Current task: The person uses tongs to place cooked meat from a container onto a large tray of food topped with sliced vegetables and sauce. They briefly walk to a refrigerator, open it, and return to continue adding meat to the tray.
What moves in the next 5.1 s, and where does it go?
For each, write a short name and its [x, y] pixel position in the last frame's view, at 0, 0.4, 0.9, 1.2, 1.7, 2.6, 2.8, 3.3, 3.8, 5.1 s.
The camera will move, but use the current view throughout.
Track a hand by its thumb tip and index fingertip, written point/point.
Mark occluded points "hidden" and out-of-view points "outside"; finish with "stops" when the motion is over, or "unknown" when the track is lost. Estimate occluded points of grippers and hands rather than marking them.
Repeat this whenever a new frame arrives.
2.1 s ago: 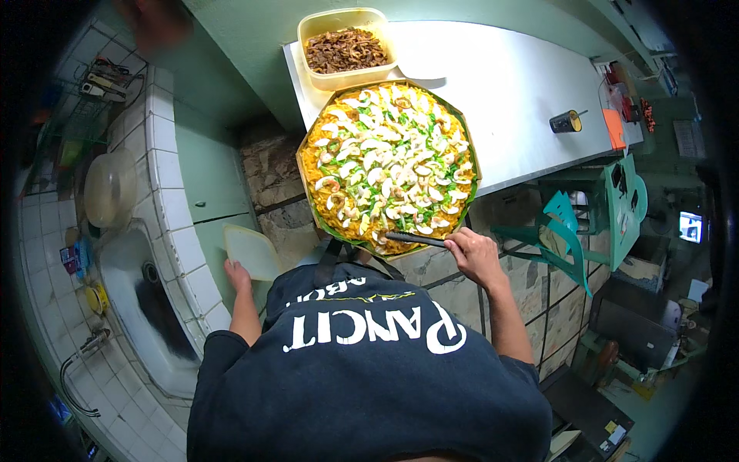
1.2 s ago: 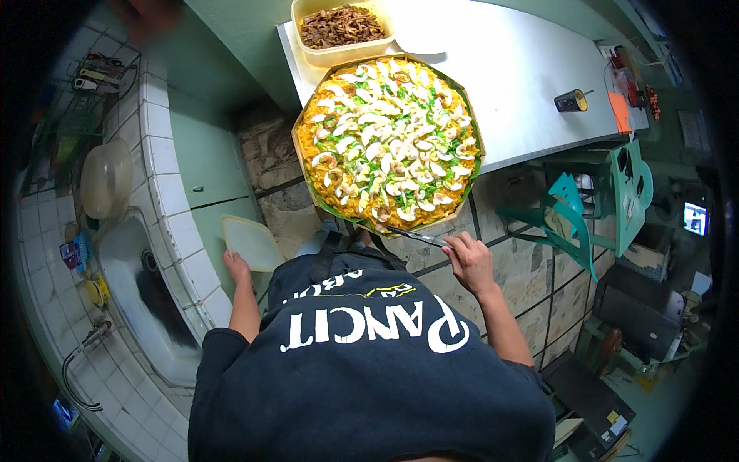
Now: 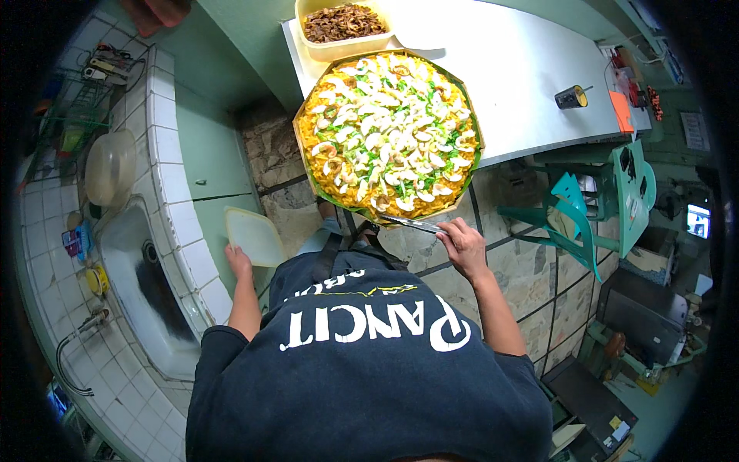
metal tongs: [413, 224] [418, 218] [413, 229] [408, 64] [367, 24] [393, 22] [375, 29] [382, 23] [463, 206] [333, 28]
translucent plastic lid: [254, 237] [255, 236] [256, 237] [255, 228] [250, 217] [248, 217] [248, 217] [252, 217] [257, 215] [248, 230]
left hand: [235, 244]/[231, 240] [236, 243]/[232, 240] [236, 245]/[232, 242] [237, 236]/[232, 233] [233, 226]/[230, 224] unknown
right hand: [441, 234]/[443, 227] [447, 229]/[449, 225] [449, 231]/[447, 224] [444, 88]/[441, 81] [384, 18]/[389, 22] [410, 22]/[417, 25] [391, 27]/[400, 30] [408, 28]/[414, 29] [484, 222]/[486, 209] [359, 26]/[360, 26]

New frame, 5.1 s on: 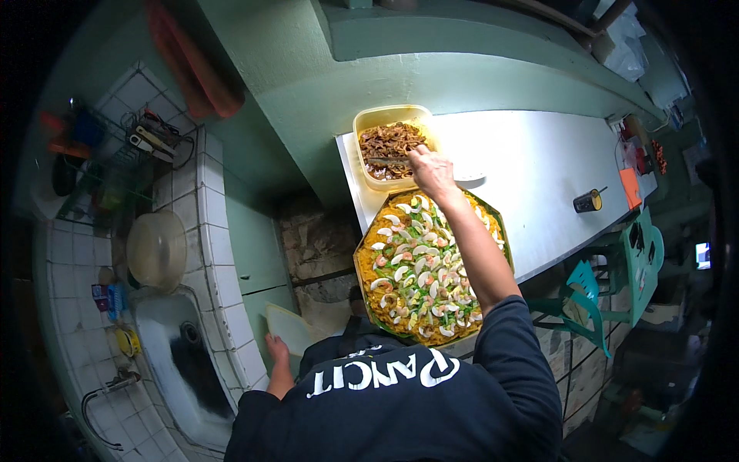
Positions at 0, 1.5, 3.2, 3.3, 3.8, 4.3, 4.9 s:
metal tongs: [390, 162] [449, 167] [513, 310] [515, 310] [514, 304] [435, 273] [426, 133]
translucent plastic lid: [289, 329] [292, 326] [299, 326] [300, 326] [300, 321] [300, 323] [300, 310]
left hand: [274, 334]/[269, 331] [278, 329]/[272, 325] [283, 330]/[278, 326] [283, 329]/[279, 324] [283, 325]/[278, 320] [283, 327]/[277, 321] [283, 318]/[278, 313]
right hand: [414, 162]/[415, 162] [475, 176]/[476, 176] [533, 320]/[533, 318] [534, 320]/[535, 318] [535, 316]/[534, 315] [474, 293]/[475, 285] [439, 136]/[443, 140]

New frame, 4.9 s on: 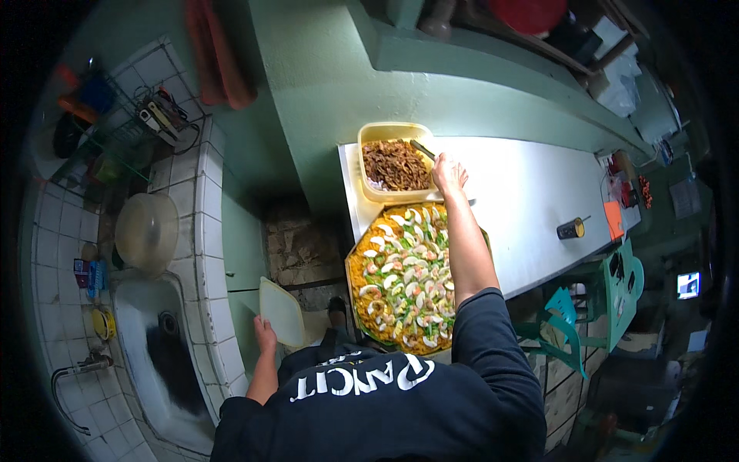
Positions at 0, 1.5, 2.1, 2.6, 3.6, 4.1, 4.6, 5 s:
metal tongs: [425, 151] [419, 148] [424, 147] [463, 261] [412, 170] [418, 165] [427, 165] [437, 166]
right hand: [437, 156]/[440, 160] [428, 148]/[433, 153] [438, 152]/[441, 156] [480, 279]/[483, 273] [428, 174]/[431, 177] [434, 172]/[440, 176] [441, 165]/[446, 171] [454, 170]/[458, 172]

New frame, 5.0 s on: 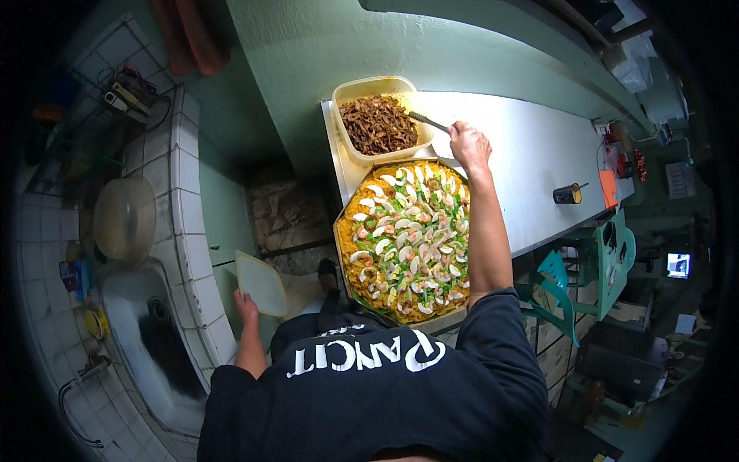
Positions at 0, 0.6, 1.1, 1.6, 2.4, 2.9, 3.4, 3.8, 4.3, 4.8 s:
metal tongs: [431, 122] [432, 115] [444, 216] [447, 216] [415, 132] [437, 152] [427, 247] [447, 156] [425, 125] [440, 180]
right hand: [449, 127]/[453, 130] [453, 131]/[455, 134] [472, 227]/[471, 226] [475, 229]/[473, 227] [433, 136]/[439, 139] [463, 161]/[465, 165] [454, 252]/[458, 258] [470, 172]/[470, 175] [446, 127]/[450, 129] [473, 198]/[471, 198]

